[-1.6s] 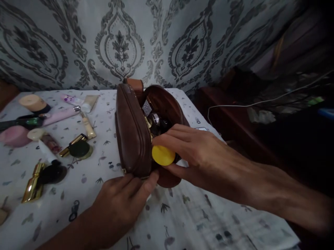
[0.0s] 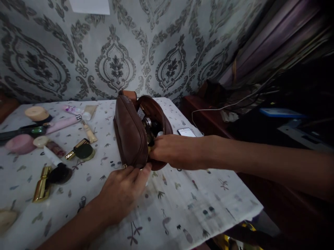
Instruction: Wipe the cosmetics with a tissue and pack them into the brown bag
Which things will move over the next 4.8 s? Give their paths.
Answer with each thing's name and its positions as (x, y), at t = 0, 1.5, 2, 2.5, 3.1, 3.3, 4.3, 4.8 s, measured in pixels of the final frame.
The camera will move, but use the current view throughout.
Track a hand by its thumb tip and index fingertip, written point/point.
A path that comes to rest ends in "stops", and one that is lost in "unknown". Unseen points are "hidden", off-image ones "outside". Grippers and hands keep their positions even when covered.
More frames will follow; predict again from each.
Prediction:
white tissue: hidden hidden hidden hidden hidden hidden (59, 176) (49, 170)
pink lip gloss tube: (55, 149) (55, 149) (55, 149) (55, 149) (55, 149) (55, 149) (55, 149) (66, 157)
left hand: (141, 178)/(150, 165) (144, 180)/(151, 165) (145, 180)/(151, 164) (146, 178)/(153, 163) (142, 173)/(141, 178) (140, 175)/(139, 177) (61, 172)/(68, 165) (60, 155)/(65, 150)
right hand: (159, 158)/(160, 165) (167, 159)/(164, 164) (168, 151)/(166, 156) (167, 151)/(167, 154) (166, 148)/(167, 151) (165, 149)/(166, 152) (167, 146)/(150, 152) (131, 227)/(125, 235)

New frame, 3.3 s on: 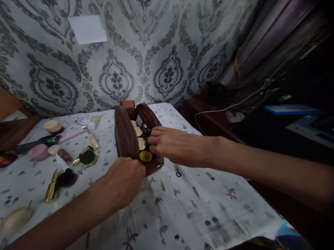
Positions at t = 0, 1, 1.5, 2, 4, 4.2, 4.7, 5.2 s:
white tissue: hidden (65, 178) (60, 174) (59, 195) (100, 186) (104, 179) (87, 181) (89, 180)
pink lip gloss tube: (65, 156) (65, 156) (72, 163) (83, 174) (109, 182) (112, 178) (104, 190) (101, 190)
left hand: (134, 179)/(134, 181) (66, 175)/(72, 168) (68, 161)/(73, 157) (79, 169)/(82, 162) (94, 180)/(102, 165) (103, 184)/(108, 167) (89, 177)/(89, 169) (91, 178)/(96, 172)
right hand: (156, 153)/(158, 156) (157, 150)/(143, 156) (123, 229)/(118, 237) (86, 213)/(87, 183) (100, 206)/(106, 183) (105, 198)/(108, 178) (102, 203)/(100, 194) (101, 198)/(100, 174)

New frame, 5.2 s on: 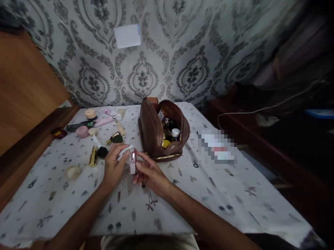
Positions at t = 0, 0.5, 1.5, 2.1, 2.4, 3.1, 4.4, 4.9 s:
white tissue: (125, 152) (124, 153) (130, 172) (118, 159) (119, 160) (126, 172) (126, 173) (118, 162)
pink lip gloss tube: (133, 162) (133, 162) (136, 157) (129, 169) (130, 168) (133, 158) (133, 159) (129, 169)
left hand: (127, 150)/(129, 148) (127, 151)/(131, 148) (131, 172)/(139, 167) (119, 158)/(124, 154) (121, 159)/(125, 154) (128, 171)/(135, 167) (127, 173)/(134, 169) (119, 161)/(124, 156)
right hand: (137, 163)/(131, 151) (134, 165)/(132, 149) (136, 159)/(135, 151) (130, 169)/(124, 162) (130, 167)/(126, 161) (133, 161)/(132, 157) (133, 163)/(133, 158) (129, 169)/(122, 167)

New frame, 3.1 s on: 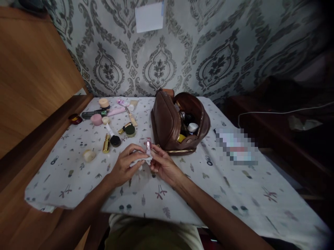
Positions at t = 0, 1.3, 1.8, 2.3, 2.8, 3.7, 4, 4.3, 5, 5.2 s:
white tissue: (142, 160) (141, 162) (134, 150) (139, 159) (142, 160) (141, 159) (142, 162) (132, 149) (142, 162) (141, 160)
pink lip gloss tube: (149, 149) (149, 149) (144, 158) (147, 154) (146, 149) (146, 149) (148, 151) (143, 158) (149, 150) (146, 150)
left hand: (143, 160)/(151, 156) (143, 161)/(150, 158) (135, 149)/(140, 145) (141, 157)/(147, 154) (142, 159)/(150, 155) (141, 158)/(147, 155) (144, 161)/(150, 159) (134, 149)/(138, 145) (143, 162)/(152, 159) (142, 159)/(149, 156)
right hand: (150, 151)/(146, 147) (150, 152)/(148, 148) (146, 158)/(138, 156) (148, 154)/(142, 150) (150, 152)/(145, 146) (150, 154)/(144, 149) (148, 153)/(145, 151) (147, 159)/(140, 153) (150, 152)/(147, 147) (149, 154)/(145, 146)

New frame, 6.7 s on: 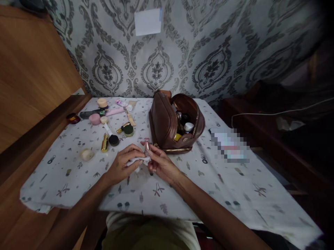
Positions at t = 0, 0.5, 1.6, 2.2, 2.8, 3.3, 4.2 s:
white tissue: (139, 160) (134, 153) (142, 162) hidden hidden hidden (182, 136)
pink lip gloss tube: (147, 151) (146, 152) (149, 151) (204, 113) (185, 123) (183, 124) hidden
left hand: (143, 160)/(147, 158) (137, 152)/(141, 150) (147, 151)/(147, 150) (177, 151)/(178, 138) (173, 149)/(174, 148) (175, 148)/(174, 147) (186, 121)/(183, 126)
right hand: (147, 151)/(142, 145) (148, 151)/(142, 144) (149, 158)/(143, 160) (207, 110)/(211, 96) (185, 126)/(183, 124) (186, 126)/(184, 126) (192, 124)/(182, 123)

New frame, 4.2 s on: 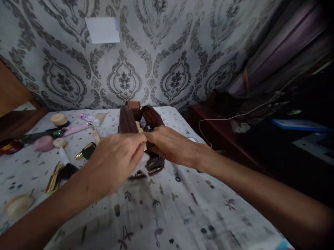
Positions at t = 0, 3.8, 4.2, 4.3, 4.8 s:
white tissue: (140, 165) hidden (134, 176) hidden hidden
right hand: (154, 144)/(145, 144) (153, 151)/(153, 149) (154, 142)/(152, 145) (154, 143)/(153, 148) (158, 166)/(154, 170)

